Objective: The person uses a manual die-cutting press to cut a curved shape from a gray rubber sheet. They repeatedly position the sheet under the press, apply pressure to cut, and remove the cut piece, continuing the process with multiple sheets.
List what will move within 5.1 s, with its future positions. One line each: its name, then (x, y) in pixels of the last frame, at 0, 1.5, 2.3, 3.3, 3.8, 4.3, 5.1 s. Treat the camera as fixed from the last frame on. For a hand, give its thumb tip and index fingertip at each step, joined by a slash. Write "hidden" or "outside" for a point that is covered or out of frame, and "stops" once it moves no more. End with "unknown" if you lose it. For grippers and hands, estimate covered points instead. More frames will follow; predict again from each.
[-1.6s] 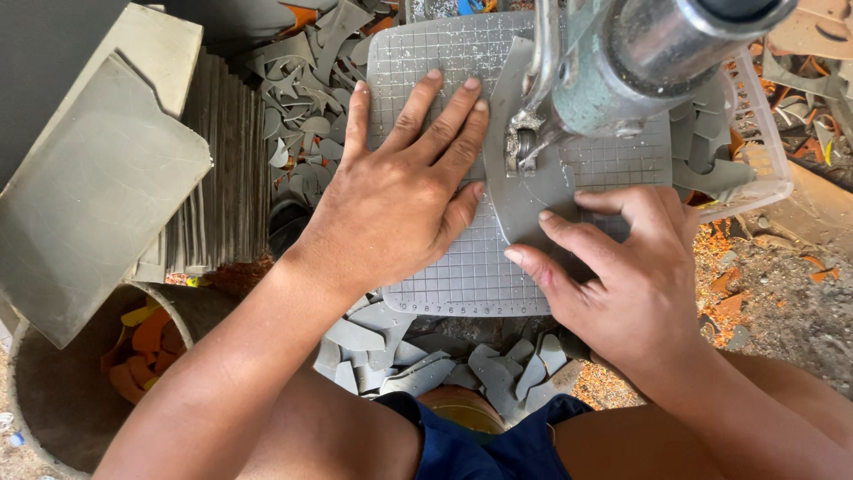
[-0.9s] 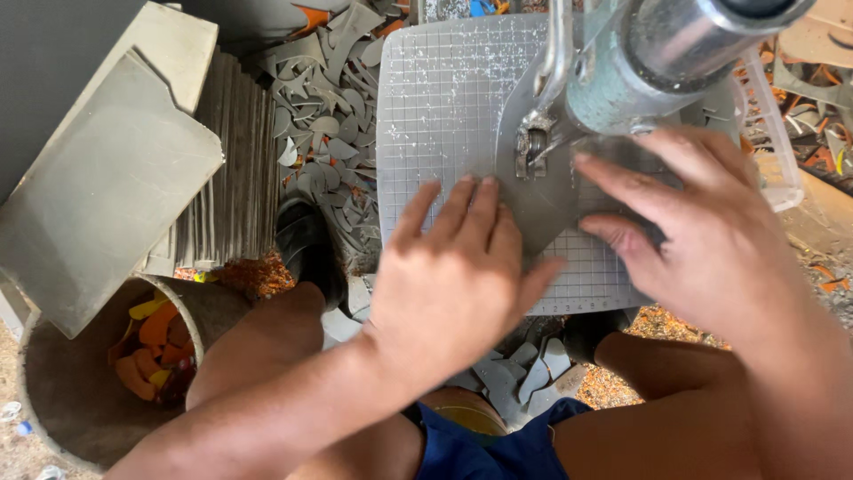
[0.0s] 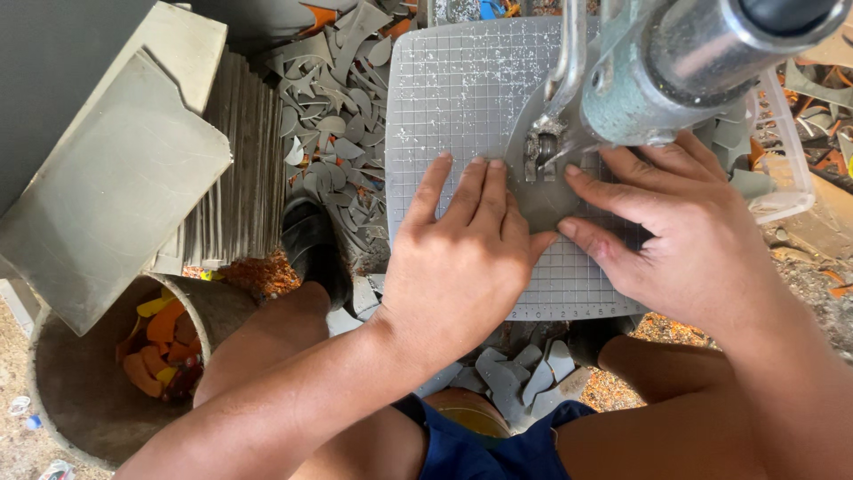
curved gray rubber sheet: (546, 180) (542, 167) (538, 158) (537, 137) (536, 130) (539, 90) hidden
left hand: (543, 239)/(498, 199) (519, 219)/(493, 168) (509, 206)/(494, 145) (508, 186)/(503, 117) (512, 175)/(509, 105) (502, 132)/(509, 94) (292, 160)/(273, 135)
right hand: (567, 236)/(571, 177) (558, 208)/(570, 166) (564, 202)/(571, 163) (571, 196)/(577, 161) (573, 195)/(582, 163) (572, 191)/(583, 162) (621, 280)/(633, 266)

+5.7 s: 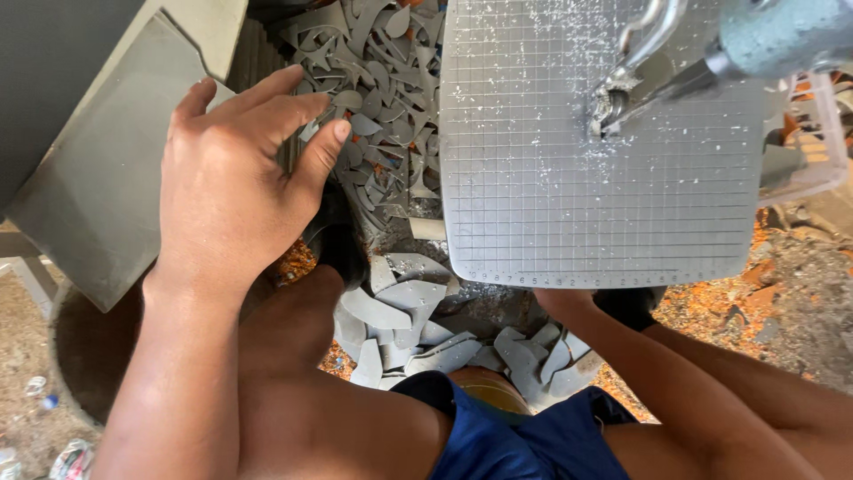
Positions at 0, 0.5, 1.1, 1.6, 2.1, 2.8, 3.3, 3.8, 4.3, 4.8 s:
curved gray rubber sheet: hidden (546, 346) (679, 188) (616, 175) (607, 164) (613, 161) (626, 151) (627, 141) (622, 134) (600, 150)
left hand: (342, 128)/(321, 107) (379, 130)/(354, 105) (492, 184)/(472, 166) (557, 219)/(554, 173) (529, 180)/(553, 142) (538, 186)/(551, 146) (549, 188)/(561, 148) (572, 192)/(572, 149) (592, 193)/(590, 149) (518, 211)/(529, 178)
right hand: (539, 282)/(539, 269) (560, 321)/(559, 306) (756, 254)/(743, 218) (659, 220)/(661, 183) (634, 229)/(650, 193) (648, 205)/(663, 170) (667, 174)/(703, 130) (677, 134)/(730, 72) (688, 74)/(713, 42) (618, 225)/(636, 170)

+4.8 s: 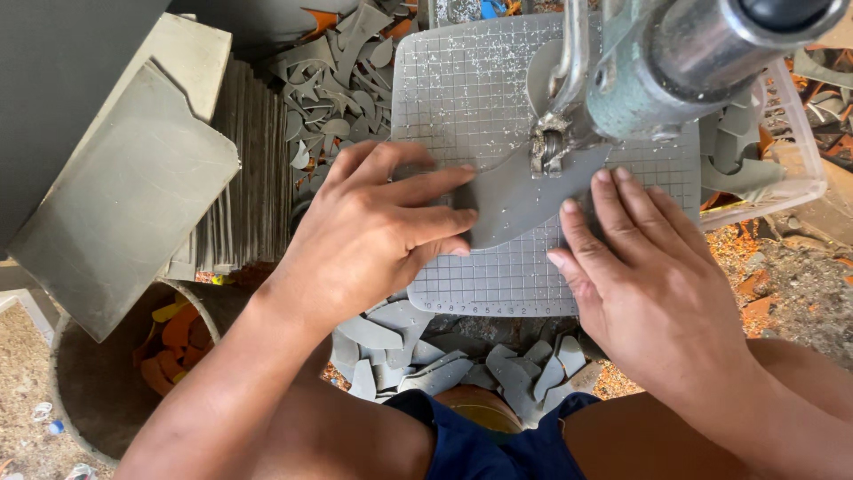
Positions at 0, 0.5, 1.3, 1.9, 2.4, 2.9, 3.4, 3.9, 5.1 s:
curved gray rubber sheet: (533, 191) (534, 189) (535, 171) (528, 147) (526, 152) (524, 142) (518, 130) (510, 117) (495, 108)
left hand: (460, 251)/(468, 220) (489, 258)/(468, 237) (534, 257)/(511, 235) (563, 243)/(530, 229) (492, 247)/(498, 175) (496, 248)/(503, 178) (493, 246)/(504, 179) (491, 242)/(504, 177) (489, 238)/(502, 170)
right hand: (557, 260)/(571, 207) (566, 233)/(579, 193) (575, 179)/(589, 147) (580, 165)/(590, 130) (525, 248)/(567, 219) (541, 231)/(580, 210) (557, 218)/(591, 203) (564, 198)/(595, 181) (569, 162)/(593, 140)

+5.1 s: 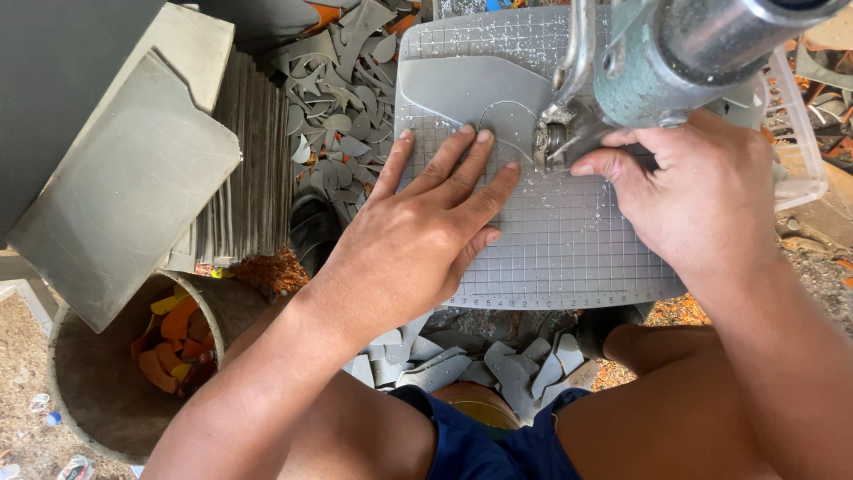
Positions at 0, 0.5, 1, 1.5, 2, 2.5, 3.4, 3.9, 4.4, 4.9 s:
curved gray rubber sheet: (504, 104) (500, 98) (498, 93) (492, 94) (293, 105) hidden hidden hidden hidden hidden
curved gray rubber sheet: hidden hidden hidden hidden hidden hidden (654, 278) (673, 253) (588, 193) (579, 187)
left hand: (495, 235)/(509, 167) (497, 234)/(512, 165) (493, 219)/(501, 146) (471, 136)/(490, 108) (289, 116)/(251, 46) (278, 184)/(253, 151) (343, 183)/(321, 150) (403, 207)/(383, 176) (515, 270)/(511, 230) (512, 251)/(509, 214)
right hand: (576, 160)/(601, 139) (575, 155)/(610, 128) (616, 141)/(594, 141) (677, 72)/(687, 47) (657, 239)/(678, 239) (511, 313)/(525, 289) (718, 330)/(695, 320) (766, 273)/(762, 233) (633, 246)/(642, 200) (634, 207)/(633, 154)

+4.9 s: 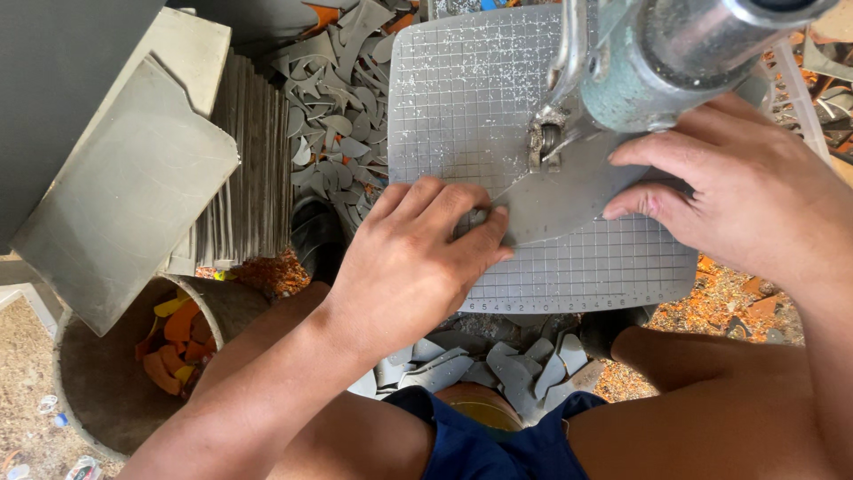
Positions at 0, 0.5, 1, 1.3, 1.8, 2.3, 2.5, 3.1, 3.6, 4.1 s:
curved gray rubber sheet: (570, 191) (560, 188) (554, 185) (551, 180) (553, 178) (561, 182) (558, 186) (554, 188) (548, 182) (543, 173)
left hand: (503, 256)/(499, 219) (484, 232)/(484, 204) (465, 199)/(457, 168) (462, 188)/(451, 153) (458, 153)/(439, 123) (495, 194)/(483, 173) (522, 249)/(482, 168) (512, 211)/(485, 139) (517, 188)/(491, 120) (504, 155)/(500, 93)
right hand: (628, 209)/(626, 157) (607, 216)/(620, 161) (582, 227)/(618, 184) (572, 230)/(617, 186) (550, 229)/(611, 191) (572, 260)/(602, 177) (622, 252)/(609, 214) (571, 267)/(588, 220) (547, 259)/(574, 217) (521, 245)/(555, 208)

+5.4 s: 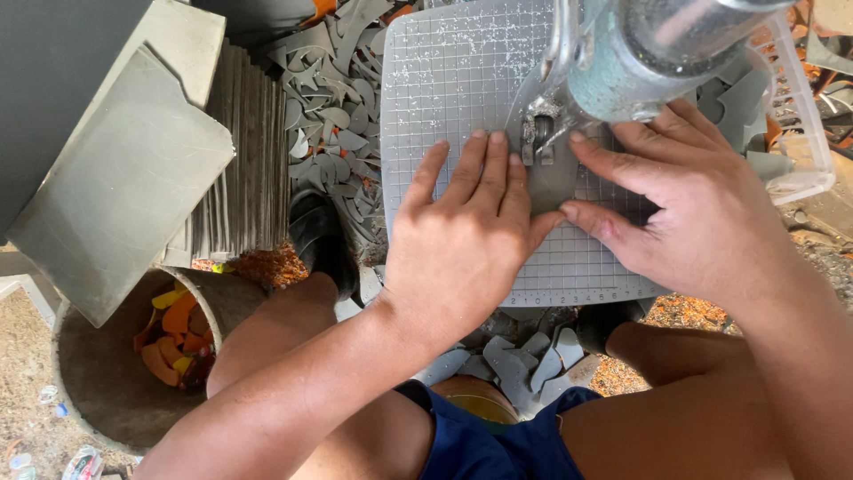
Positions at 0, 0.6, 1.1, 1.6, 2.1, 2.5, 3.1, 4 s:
curved gray rubber sheet: (549, 160) (549, 151) (549, 139) (545, 122) (539, 108) (536, 98) (527, 73) hidden
left hand: (555, 218)/(509, 163) (541, 212)/(513, 147) (531, 200)/(518, 134) (523, 184)/(510, 120) (521, 171)/(516, 108) (524, 163)/(516, 99) (518, 122)/(498, 77) (348, 114)/(338, 106)
right hand: (569, 221)/(582, 143) (558, 209)/(585, 144) (571, 183)/(580, 136) (585, 186)/(581, 140) (585, 183)/(586, 137) (584, 178)/(587, 135) (632, 136)/(634, 119) (604, 280)/(610, 271)

